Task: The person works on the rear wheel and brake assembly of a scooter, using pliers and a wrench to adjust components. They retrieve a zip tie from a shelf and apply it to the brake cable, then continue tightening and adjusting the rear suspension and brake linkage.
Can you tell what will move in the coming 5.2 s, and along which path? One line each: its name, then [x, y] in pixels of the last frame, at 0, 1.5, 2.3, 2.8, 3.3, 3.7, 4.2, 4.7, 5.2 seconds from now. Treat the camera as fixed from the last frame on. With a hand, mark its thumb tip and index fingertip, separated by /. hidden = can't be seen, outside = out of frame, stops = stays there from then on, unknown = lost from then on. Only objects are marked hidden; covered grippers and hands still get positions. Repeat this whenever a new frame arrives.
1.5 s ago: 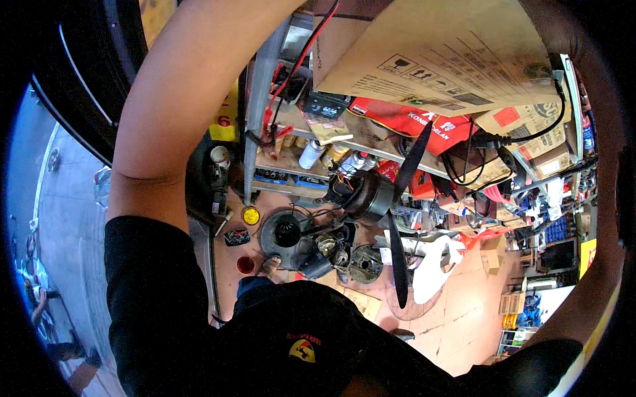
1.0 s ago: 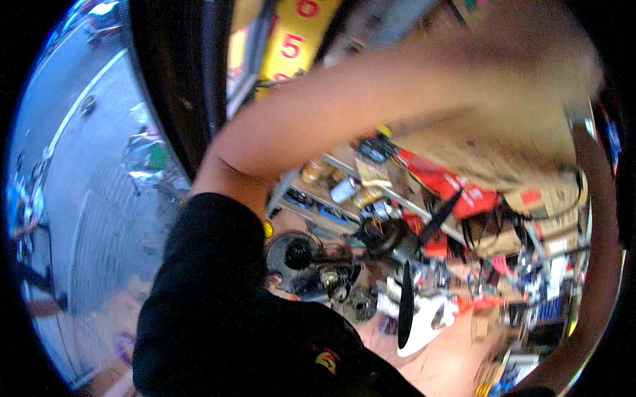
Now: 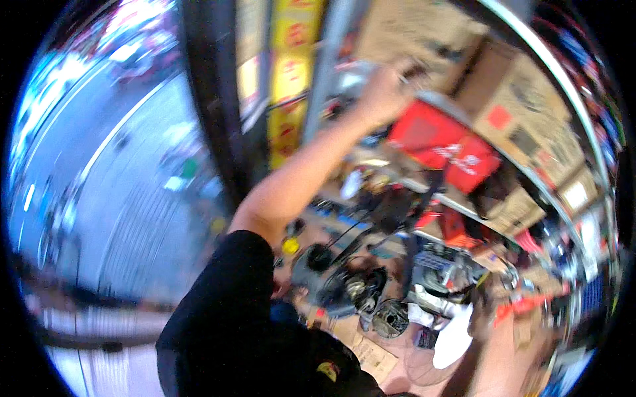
left hand: [426, 89]/[422, 74] [76, 349]/[77, 349] unknown
right hand: [470, 296]/[471, 285] [79, 344]/[82, 343] unknown

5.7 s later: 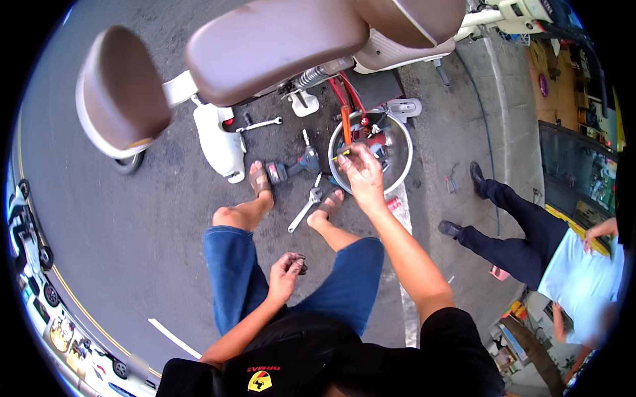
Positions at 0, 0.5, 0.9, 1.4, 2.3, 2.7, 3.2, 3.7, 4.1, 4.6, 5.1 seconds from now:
yellow zip tie: [344, 153] [351, 93] [335, 83] [334, 76] [330, 74] [331, 75] [323, 72] [329, 71] hidden hidden hidden
left hand: [301, 260]/[302, 259] [302, 91]/[312, 85] [305, 82]/[318, 75] [318, 76]/[330, 69] [298, 81]/[317, 69] [308, 76]/[322, 72] [295, 76]/[315, 67] [313, 73]/[325, 68] [320, 73]/[328, 69] stops
right hand: [343, 158]/[345, 152] [354, 96]/[356, 91] [336, 88]/[338, 83] [334, 79]/[335, 73] [328, 78]/[327, 70] [329, 82]/[331, 74] [321, 77]/[322, 69] [326, 78]/[328, 71] [331, 72]/[332, 64] [334, 67]/[327, 60] [334, 67]/[325, 59]

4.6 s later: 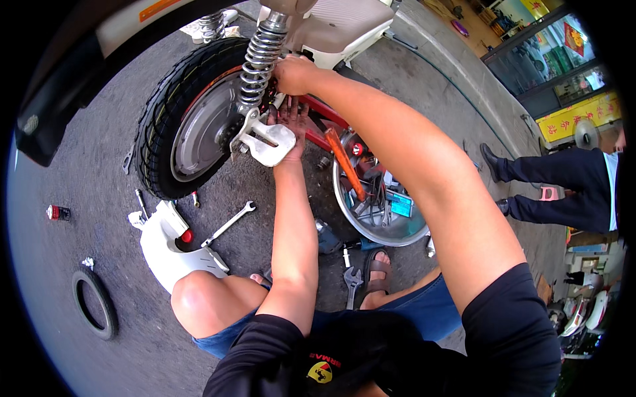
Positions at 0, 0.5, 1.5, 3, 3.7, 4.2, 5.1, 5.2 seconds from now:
left hand: [266, 112]/[279, 97] [269, 113]/[281, 97] [266, 118]/[264, 102] [259, 126]/[282, 101] [258, 115]/[272, 100] [248, 128]/[277, 98] [264, 118]/[283, 97] [260, 120]/[281, 98]
right hand: [283, 86]/[269, 86] [284, 88]/[267, 89] [297, 98]/[294, 84] [291, 95]/[289, 82] [278, 93]/[275, 84] [282, 95]/[282, 88] [281, 93]/[289, 84] [278, 94]/[287, 85]

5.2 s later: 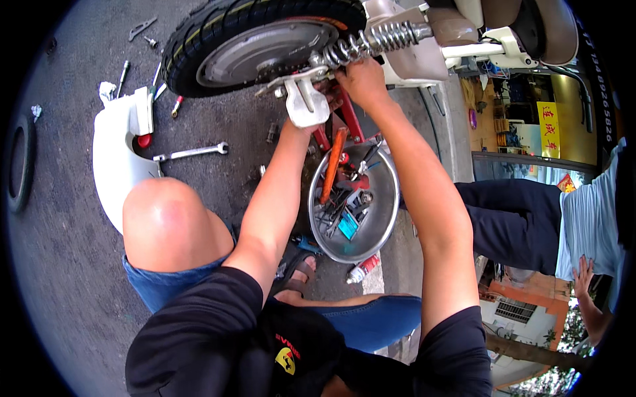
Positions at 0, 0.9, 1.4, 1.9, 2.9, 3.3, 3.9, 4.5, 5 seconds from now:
left hand: [296, 80]/[329, 77] [310, 77]/[339, 76] [304, 77]/[335, 76] [304, 80]/[334, 77] [307, 81]/[333, 78] [323, 80]/[330, 79] [314, 83]/[321, 82] [309, 81]/[316, 80] [301, 79]/[322, 80]
right hand: [337, 74]/[349, 72] [346, 72]/[343, 62] [337, 70]/[336, 59] [336, 77]/[332, 59] [336, 76]/[329, 63] [334, 76]/[329, 60] [330, 74]/[321, 60] [326, 69]/[316, 55] [339, 69]/[340, 64]

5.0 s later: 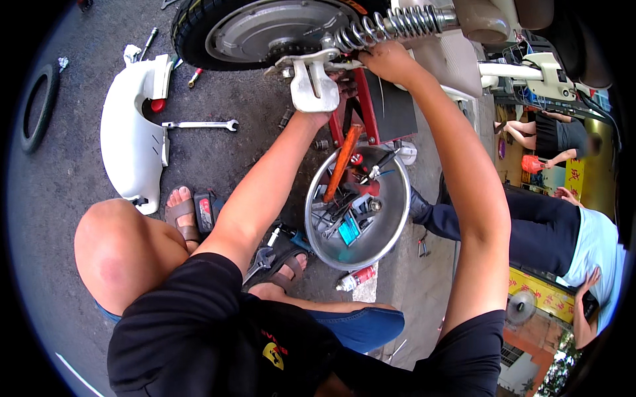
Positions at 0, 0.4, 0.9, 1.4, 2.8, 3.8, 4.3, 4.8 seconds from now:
left hand: [315, 62]/[339, 66] [326, 65]/[341, 66] [301, 60]/[344, 67] [303, 60]/[345, 66] [300, 60]/[342, 60] [328, 62]/[337, 59] [309, 63]/[337, 58] [341, 70]/[338, 61]
right hand: [357, 56]/[360, 52] [355, 59]/[351, 54] [357, 52]/[353, 49] [361, 60]/[355, 53] [360, 62]/[356, 57] [372, 60]/[364, 55] [361, 58]/[354, 53] [355, 58]/[351, 49]

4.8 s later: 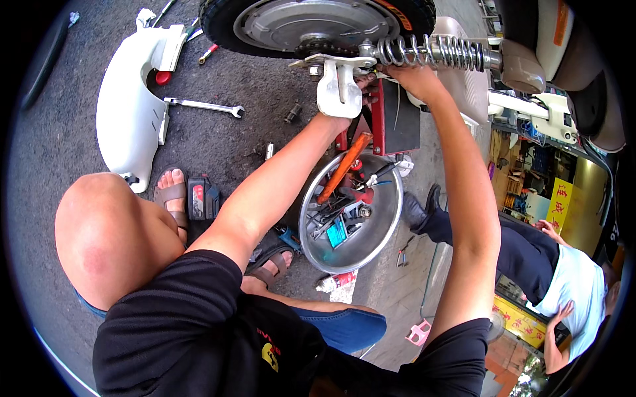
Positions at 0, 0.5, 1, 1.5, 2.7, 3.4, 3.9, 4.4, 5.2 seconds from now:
yellow zip tie: [381, 74] hidden hidden hidden [360, 70] [365, 71] stops
left hand: [368, 78]/[365, 68] [367, 72]/[360, 70] [360, 68]/[362, 68] [363, 72]/[360, 70] [354, 73]/[354, 68] [356, 76]/[356, 70] [368, 75]/[359, 65] stops
right hand: [384, 70]/[380, 59] [380, 69]/[377, 54] [376, 67]/[370, 51] stops

